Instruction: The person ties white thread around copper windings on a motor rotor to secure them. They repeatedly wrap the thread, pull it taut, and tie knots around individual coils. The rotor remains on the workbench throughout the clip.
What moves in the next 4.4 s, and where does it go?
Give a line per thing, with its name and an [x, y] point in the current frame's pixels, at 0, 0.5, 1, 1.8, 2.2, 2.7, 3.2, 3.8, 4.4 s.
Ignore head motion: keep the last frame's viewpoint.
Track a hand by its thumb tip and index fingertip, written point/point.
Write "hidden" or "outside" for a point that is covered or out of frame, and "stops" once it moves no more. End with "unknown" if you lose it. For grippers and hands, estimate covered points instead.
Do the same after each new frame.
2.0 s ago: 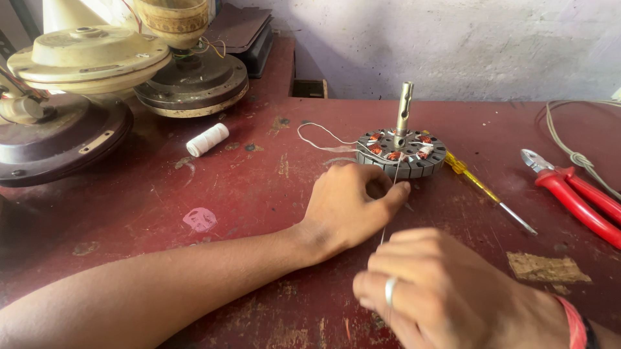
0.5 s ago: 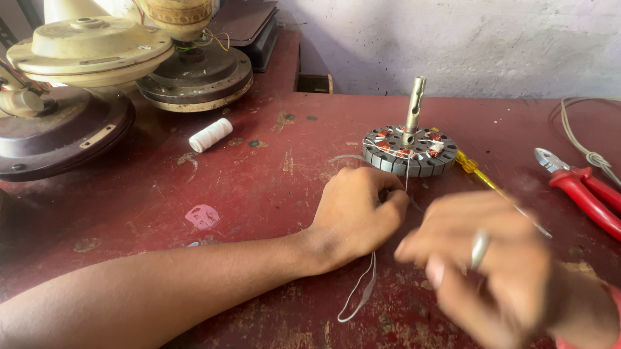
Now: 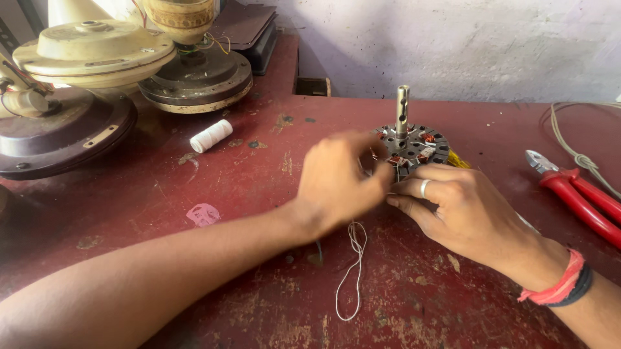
length of white thread: [357, 257] [357, 245] [356, 244] [355, 241] [354, 243] [355, 244] [358, 256] [381, 254] [405, 249]
left hand: [379, 168]/[379, 163] [360, 155]/[361, 150] [351, 140]/[348, 136] [352, 146]/[363, 140] [357, 142]/[357, 141] [386, 162]/[370, 182] [401, 189]/[398, 187] [414, 188]/[399, 198] [410, 200]/[401, 198]
right hand: [399, 207]/[395, 194] [395, 208]/[394, 197] [385, 208]/[385, 198] [384, 211]/[383, 201] [385, 212]/[386, 203] [387, 237]/[390, 230] [386, 263]/[394, 257] [439, 300]/[457, 298] outside/[440, 344]

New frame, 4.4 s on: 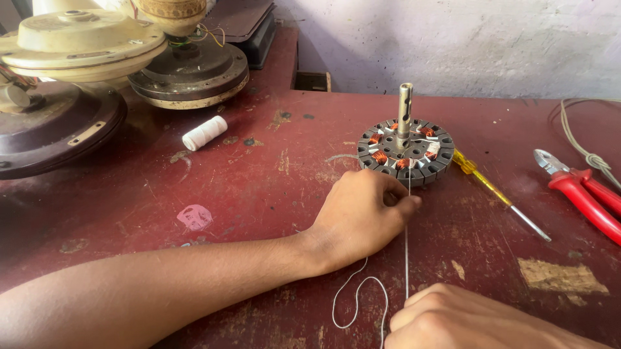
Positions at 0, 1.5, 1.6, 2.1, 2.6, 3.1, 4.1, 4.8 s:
motor rotor with copper windings: [405, 149] [416, 157] stops
length of white thread: [407, 257] [356, 261] [357, 262] [354, 262] stops
left hand: [412, 204]/[403, 201] [407, 183]/[409, 169] [408, 182]/[409, 170] [407, 182]/[408, 173] [405, 181]/[406, 173] [410, 179]/[402, 173] [405, 181]/[406, 175] [410, 180]/[403, 176]
right hand: outside [381, 300]/[396, 298] [378, 306]/[391, 306] [361, 302]/[394, 305] [368, 295]/[384, 294] [358, 305]/[394, 310] [353, 308]/[387, 310] [346, 310]/[378, 316]

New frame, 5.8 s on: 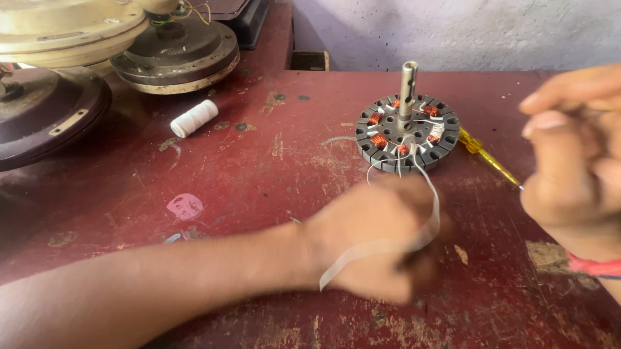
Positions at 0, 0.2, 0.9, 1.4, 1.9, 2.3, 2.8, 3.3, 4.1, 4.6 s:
length of white thread: [427, 228] [378, 253] [330, 232] [335, 238] [333, 239] [325, 240] [332, 244] [331, 238] [320, 236] [310, 243]
left hand: [424, 264]/[420, 242] outside [380, 171]/[379, 166] [385, 181]/[385, 171] [387, 190]/[384, 189] [388, 185]/[392, 188] [388, 191]/[391, 190] [392, 188]/[392, 188] [387, 194]/[392, 195] outside
right hand: [544, 111]/[541, 106] [486, 109]/[486, 100] [428, 155]/[416, 142] [427, 159]/[418, 147] [422, 165]/[416, 151] [416, 166]/[417, 155] [423, 162]/[417, 151] [416, 163]/[414, 148] [411, 163]/[411, 150] [439, 142]/[432, 131]

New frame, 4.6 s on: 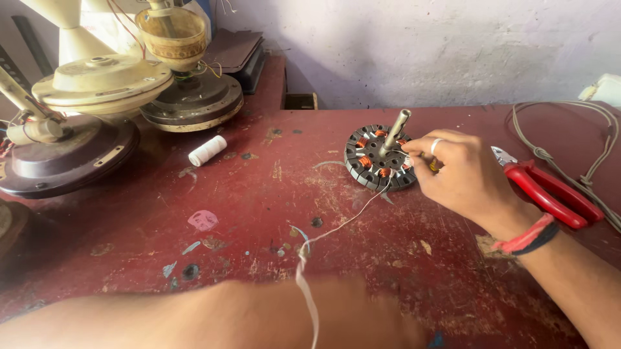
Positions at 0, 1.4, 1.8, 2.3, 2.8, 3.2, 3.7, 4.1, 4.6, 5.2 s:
length of white thread: [315, 239] [447, 172] [361, 207] [424, 252] [424, 254] [388, 237] [389, 236] [389, 230] [399, 236] [395, 239]
left hand: outside/[385, 326] [379, 169]/[392, 200] [295, 111]/[310, 127] [381, 165]/[373, 188] [399, 207]/[393, 205] [386, 169]/[396, 192] [394, 175]/[398, 199] [383, 165]/[387, 183] [396, 167]/[395, 187] [393, 166]/[394, 186]
right hand: [410, 157]/[404, 149] [502, 110]/[500, 127] [440, 272]/[446, 281] [408, 161]/[399, 148] [394, 166]/[393, 166] [401, 164]/[397, 162] [404, 161]/[401, 160] [412, 150]/[406, 151] [401, 162]/[397, 162] [402, 153]/[396, 162]

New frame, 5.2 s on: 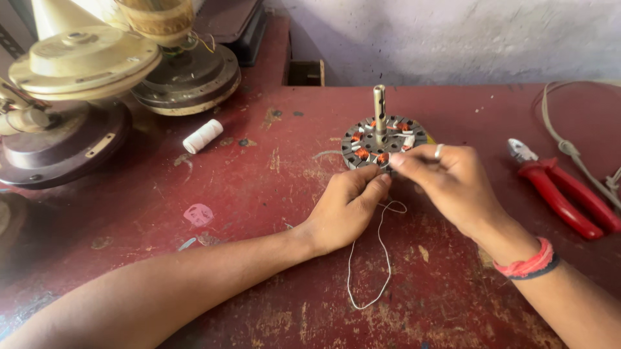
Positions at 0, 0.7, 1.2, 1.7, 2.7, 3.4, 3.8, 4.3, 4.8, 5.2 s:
motor rotor with copper windings: [384, 143] [384, 143] [384, 143] [384, 140] [387, 125] stops
length of white thread: [383, 247] [373, 217] [371, 233] [371, 222] [370, 207] [351, 155] [362, 193] [374, 199] [285, 210] [285, 207]
left hand: [388, 176]/[388, 194] [369, 170]/[374, 191] [361, 167]/[370, 188] [352, 130]/[362, 144] [339, 166]/[353, 180] [366, 139]/[379, 167] [353, 145]/[367, 173] [356, 177]/[367, 200] [366, 175]/[378, 199] [369, 170]/[383, 193]
right hand: [399, 161]/[393, 168] [425, 149]/[426, 163] [441, 163]/[446, 185] [403, 158]/[396, 166] [438, 153]/[443, 143] [370, 199]/[366, 164] [368, 179]/[370, 164] [390, 207]/[391, 200] stops

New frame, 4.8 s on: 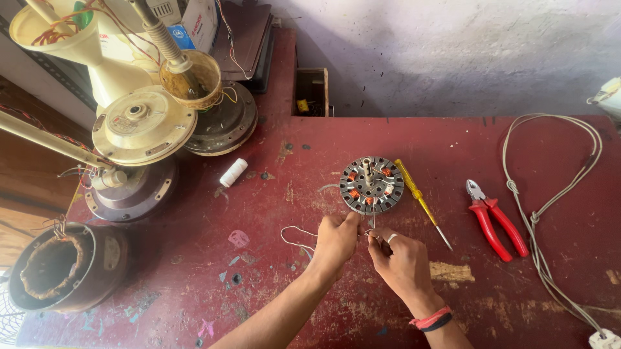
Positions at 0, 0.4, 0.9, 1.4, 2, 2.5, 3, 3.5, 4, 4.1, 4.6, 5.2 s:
length of white thread: [301, 238] [301, 237] [302, 236] [300, 235] [367, 230] [371, 232] [304, 236] [304, 235] [370, 220] [371, 221] [370, 225] [364, 222]
left hand: [355, 216]/[362, 234] [358, 213]/[366, 230] [363, 215]/[366, 233] [366, 215]/[361, 235] [360, 207]/[357, 229] [361, 207]/[363, 219] [364, 210]/[365, 219] [366, 215]/[366, 220] [357, 240]/[364, 230] [356, 243]/[364, 240] [362, 227]/[366, 242] [353, 230]/[354, 240]
right hand: [371, 240]/[373, 233] [369, 240]/[370, 233] [371, 242]/[373, 234] [370, 240]/[373, 233] [380, 235]/[381, 228] [382, 238]/[383, 229] [380, 196]/[387, 186] [380, 181]/[384, 180] [374, 232]/[376, 224] [373, 235]/[375, 227] [365, 250]/[366, 239] [371, 232]/[361, 227]

